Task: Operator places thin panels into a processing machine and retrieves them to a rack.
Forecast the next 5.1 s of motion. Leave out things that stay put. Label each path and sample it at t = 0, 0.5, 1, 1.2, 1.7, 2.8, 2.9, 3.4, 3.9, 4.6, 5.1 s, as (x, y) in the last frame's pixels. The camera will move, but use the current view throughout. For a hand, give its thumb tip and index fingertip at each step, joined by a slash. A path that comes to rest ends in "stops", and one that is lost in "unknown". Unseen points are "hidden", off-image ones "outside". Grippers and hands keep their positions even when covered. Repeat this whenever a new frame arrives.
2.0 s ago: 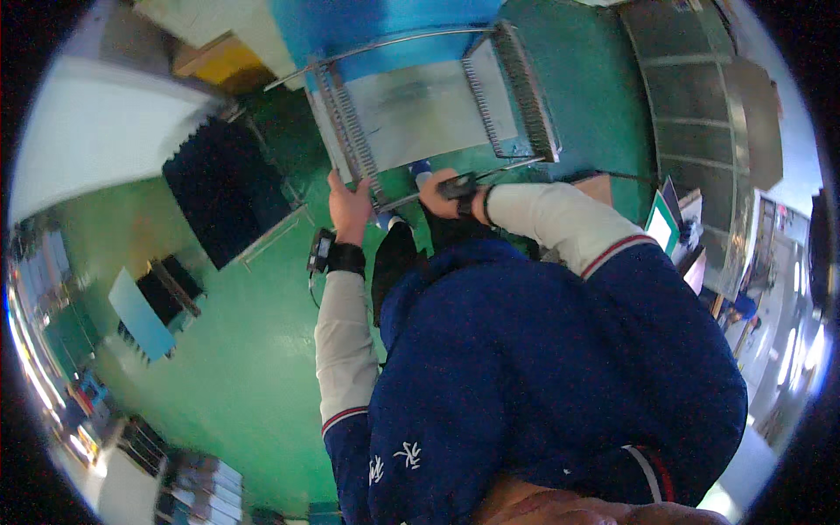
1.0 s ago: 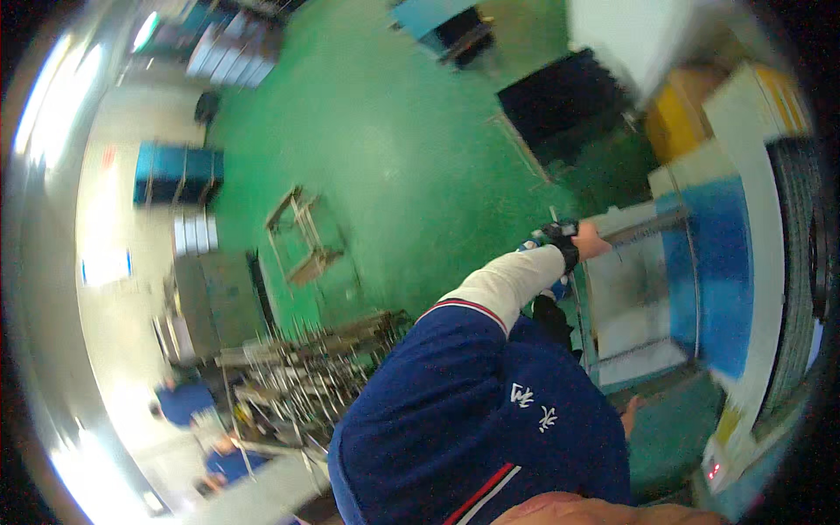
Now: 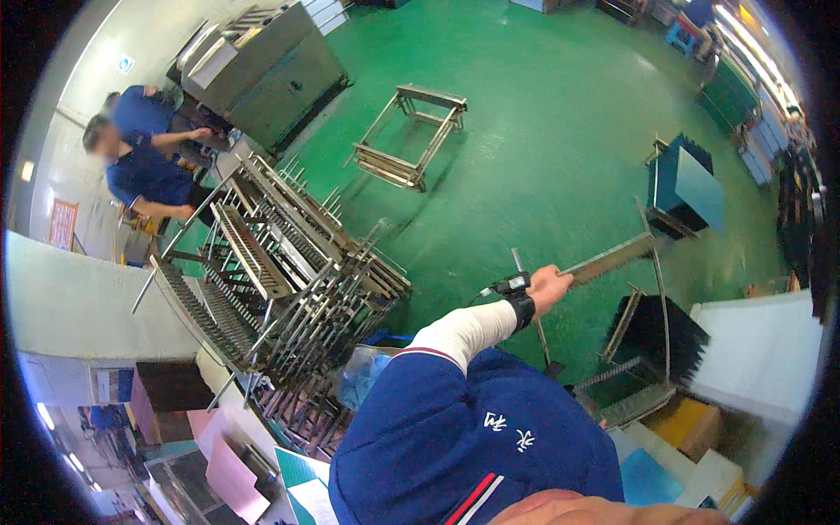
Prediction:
empty slotted metal rack: (604, 328) (531, 197) (488, 118) (448, 97) (395, 79) (405, 102) (411, 97) (440, 88) (440, 88) hidden hidden
left hand: (570, 280)/(560, 283) (459, 211)/(457, 220) (419, 184)/(420, 190) (400, 177)/(402, 181) (376, 159)/(381, 160) (396, 154)/(396, 161) (397, 144)/(398, 149) (472, 132)/(470, 137) (593, 162)/(588, 166) (648, 187)/(641, 189) (685, 190)/(675, 193)
right hand: (606, 415)/(607, 420) (614, 260)/(617, 273) (565, 130)/(573, 137) (522, 93)/(532, 100) (445, 64)/(457, 67) (447, 102)/(453, 107) (462, 113)/(467, 118) (558, 193)/(558, 204) (565, 323)/(559, 325) (602, 289)/(597, 288) (616, 332)/(613, 333)

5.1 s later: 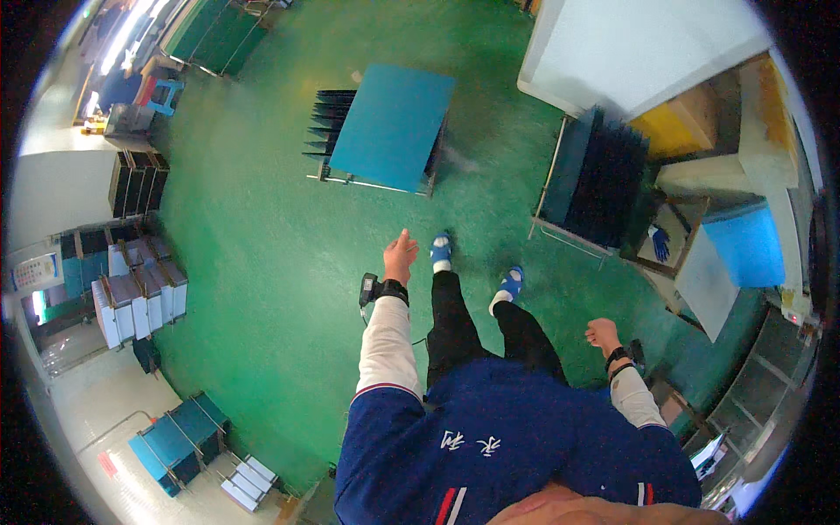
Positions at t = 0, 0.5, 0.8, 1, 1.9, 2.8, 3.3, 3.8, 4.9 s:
rack loaded with dark panels: (367, 138) (367, 138) (367, 138) (367, 138) (380, 154) (409, 150) (448, 149) (482, 151) (489, 168)
teal-blue thin panel: (392, 126) (392, 126) (396, 135) (402, 136) (567, 211) (598, 244) (602, 246) (629, 261) (662, 303)
left hand: (405, 232)/(408, 237) (377, 189)/(378, 201) (382, 185)/(386, 186) (390, 188)/(395, 188) (388, 205)/(385, 196) (472, 175)/(459, 175) (512, 170)/(493, 172) (521, 205)/(518, 203) (647, 314)/(640, 313)
right hand: (588, 322)/(590, 327) (474, 222)/(475, 228) (433, 162)/(436, 169) (433, 161)/(432, 165) (572, 284)/(570, 282) (597, 331)/(598, 326) (585, 322)/(586, 314) (601, 321)/(601, 311) (649, 338)/(646, 333)

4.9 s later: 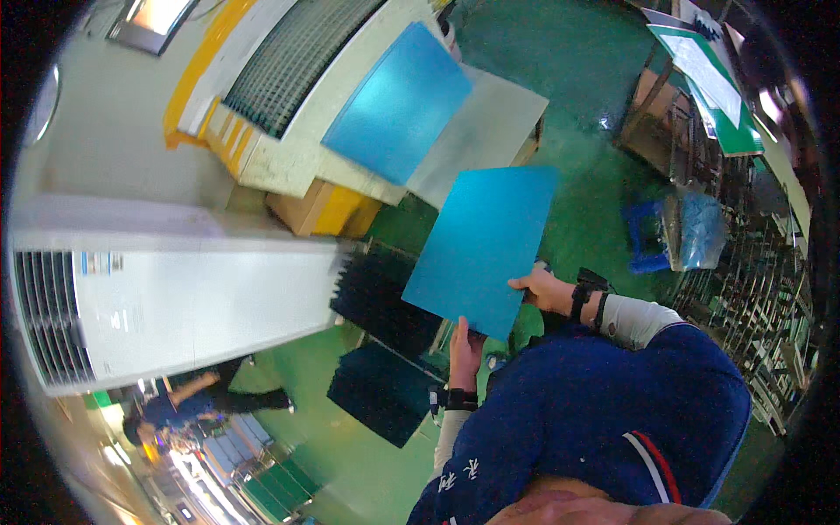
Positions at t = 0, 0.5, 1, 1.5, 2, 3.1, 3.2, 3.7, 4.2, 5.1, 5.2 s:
teal-blue thin panel: (483, 247) (506, 156) (482, 124) (454, 121) (433, 123) (453, 100) (451, 102) (438, 106) (437, 106) stops
glossy blue thin panel: (399, 105) (399, 105) (399, 105) (399, 105) (399, 105) (399, 105) (405, 98) (401, 103) (399, 100) (395, 91) (392, 89)
left hand: (463, 319)/(472, 312) (488, 227)/(461, 216) (475, 181)/(469, 169) (431, 161)/(427, 159) (399, 138)/(393, 139) (440, 122)/(436, 123) (442, 122)/(438, 123) (437, 116)/(436, 115) stops
right hand: (511, 281)/(510, 281) (514, 189)/(518, 192) (464, 175)/(471, 181) (479, 137)/(482, 146) (582, 93)/(581, 97) (468, 50)/(468, 50) (450, 49)/(449, 44) (438, 44)/(435, 36) (437, 39)/(434, 34) (437, 35)/(430, 31) (436, 32)/(427, 30)

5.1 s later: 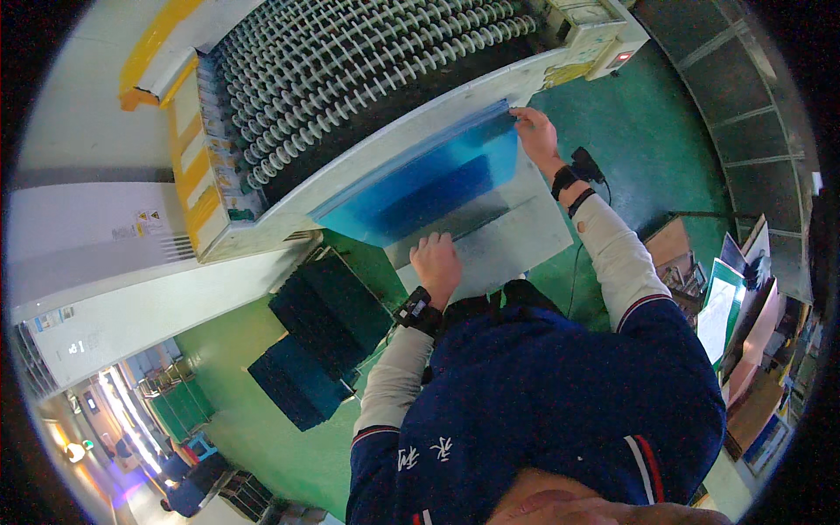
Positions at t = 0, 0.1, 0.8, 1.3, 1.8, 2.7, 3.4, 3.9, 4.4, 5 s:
teal-blue thin panel: (453, 234) (451, 233) (438, 236) (454, 258) (454, 263) (444, 271) (429, 232) (436, 224) (449, 255) (460, 275)
glossy blue thin panel: (423, 179) (420, 180) (420, 200) (416, 197) (372, 57) (362, 12) outside hidden hidden hidden
left hand: (449, 248)/(448, 245) (449, 247)/(448, 244) (449, 246)/(447, 241) (457, 264)/(456, 260) (458, 267)/(458, 265) (470, 276)/(469, 273) (444, 230)/(443, 226) (443, 235)/(443, 231) (458, 265)/(459, 263) (478, 292)/(477, 286)
right hand: (519, 125)/(515, 113) (521, 125)/(513, 113) (508, 143)/(506, 135) (468, 163)/(464, 149) (467, 58)/(457, 52) (352, 49)/(342, 31) (407, 115)/(400, 113) (527, 119)/(527, 109) (523, 119)/(526, 113) (521, 118)/(528, 116)

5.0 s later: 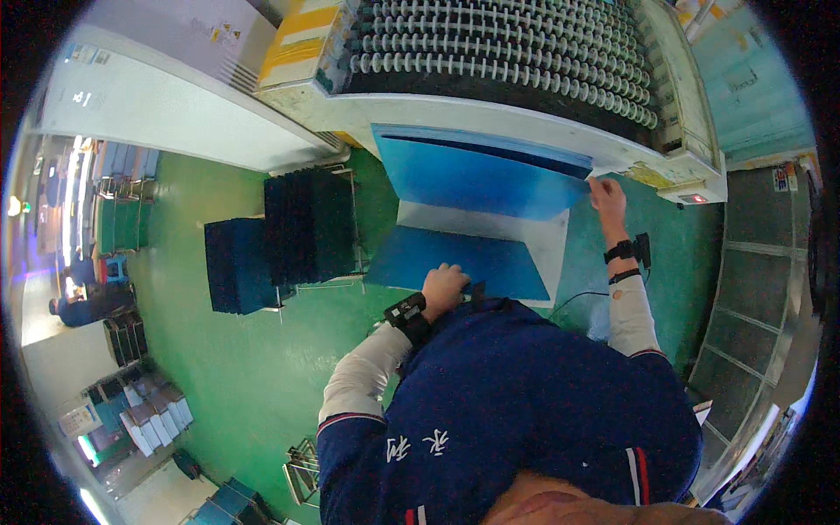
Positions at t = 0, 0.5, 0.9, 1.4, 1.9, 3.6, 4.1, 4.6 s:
glossy blue thin panel: (479, 177) (480, 193) (478, 195) (478, 189) (463, 205) outside outside outside
glossy blue thin panel: hidden (477, 157) (477, 157) (477, 157) (477, 157) (479, 175) (472, 171) (484, 172)
left hand: (459, 290)/(462, 284) (389, 167)/(376, 162) (392, 176)/(372, 166) (390, 186)/(379, 182) (373, 212)/(375, 207) (393, 159)/(374, 146) (389, 152)/(374, 142) (381, 147)/(375, 144)
right hand: (590, 182)/(595, 185) (593, 202)/(594, 205) (594, 206)/(592, 207) (573, 190)/(588, 176) (498, 210)/(504, 209) (511, 52)/(518, 29) (568, 143)/(560, 141) (586, 190)/(590, 179)

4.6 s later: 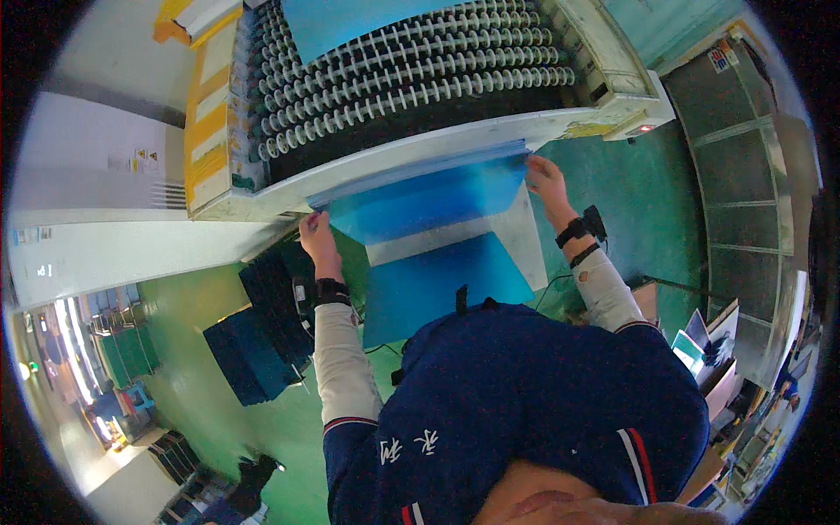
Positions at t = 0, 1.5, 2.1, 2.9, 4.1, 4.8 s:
teal-blue thin panel: (440, 282) (440, 282) (440, 282) (440, 284) (428, 237) (353, 309)
glossy blue thin panel: (427, 197) (421, 206) (419, 227) (432, 108) (366, 78) (366, 78)
left hand: (324, 213)/(318, 212) (330, 215)/(320, 214) (338, 238)/(335, 239) (406, 335)/(403, 316) (399, 242)/(393, 241) (335, 337)/(326, 334)
right hand: (532, 171)/(532, 157) (530, 160)/(532, 155) (485, 184)/(490, 166) (569, 132)/(561, 112) (579, 209)/(572, 207) (517, 282)/(514, 284)

